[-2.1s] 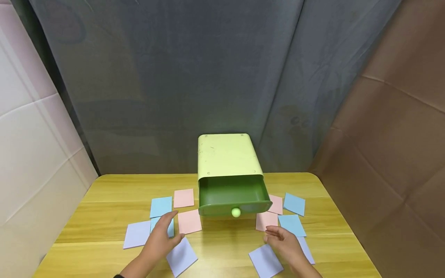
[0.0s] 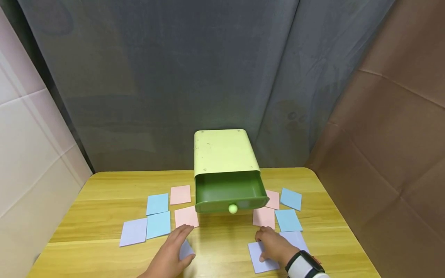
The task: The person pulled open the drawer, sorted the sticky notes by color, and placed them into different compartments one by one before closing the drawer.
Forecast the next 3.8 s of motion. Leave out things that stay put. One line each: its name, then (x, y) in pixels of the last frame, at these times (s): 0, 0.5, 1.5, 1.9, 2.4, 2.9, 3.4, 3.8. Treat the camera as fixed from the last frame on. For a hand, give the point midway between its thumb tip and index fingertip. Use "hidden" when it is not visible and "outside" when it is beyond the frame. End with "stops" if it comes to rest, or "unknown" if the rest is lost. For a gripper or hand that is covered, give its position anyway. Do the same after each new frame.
lavender sticky note pad: (263, 257) (264, 257) (264, 250) (269, 243) (278, 226) (286, 197) (279, 177) (255, 177)
right hand: (264, 253) (265, 253) (268, 244) (273, 239) (283, 222) (295, 194) (288, 175) (263, 176)

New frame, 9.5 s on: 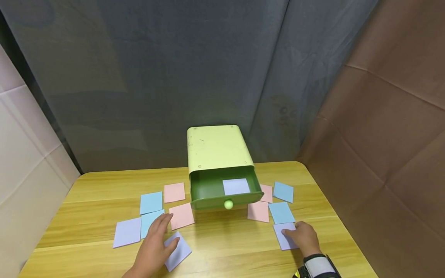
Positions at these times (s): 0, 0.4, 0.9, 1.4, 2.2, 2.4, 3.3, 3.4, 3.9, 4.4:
lavender sticky note pad: (286, 236) (287, 236) (286, 236) (286, 237) (285, 237) (285, 235) (289, 215) (289, 211) (286, 191) (279, 178)
right hand: (294, 232) (295, 232) (295, 234) (295, 235) (295, 232) (295, 230) (297, 209) (297, 205) (294, 186) (287, 173)

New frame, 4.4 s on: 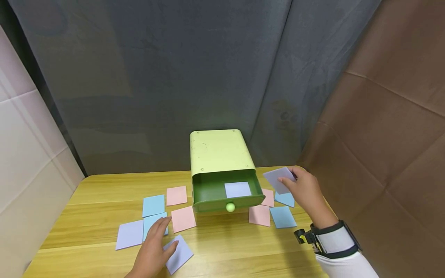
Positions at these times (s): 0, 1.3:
lavender sticky note pad: (280, 180) (245, 186)
right hand: (288, 176) (251, 185)

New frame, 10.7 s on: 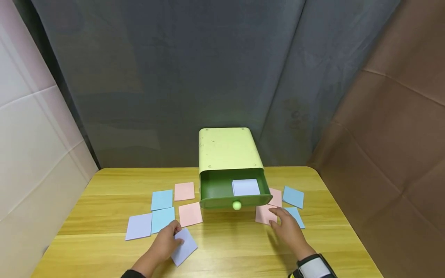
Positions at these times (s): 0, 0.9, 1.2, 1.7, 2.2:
lavender sticky note pad: (182, 246) (172, 220) (173, 205) (181, 182) (197, 174)
left hand: (186, 237) (174, 213) (174, 199) (181, 177) (196, 170)
right hand: (275, 215) (278, 216) (279, 215) (281, 217) (284, 219)

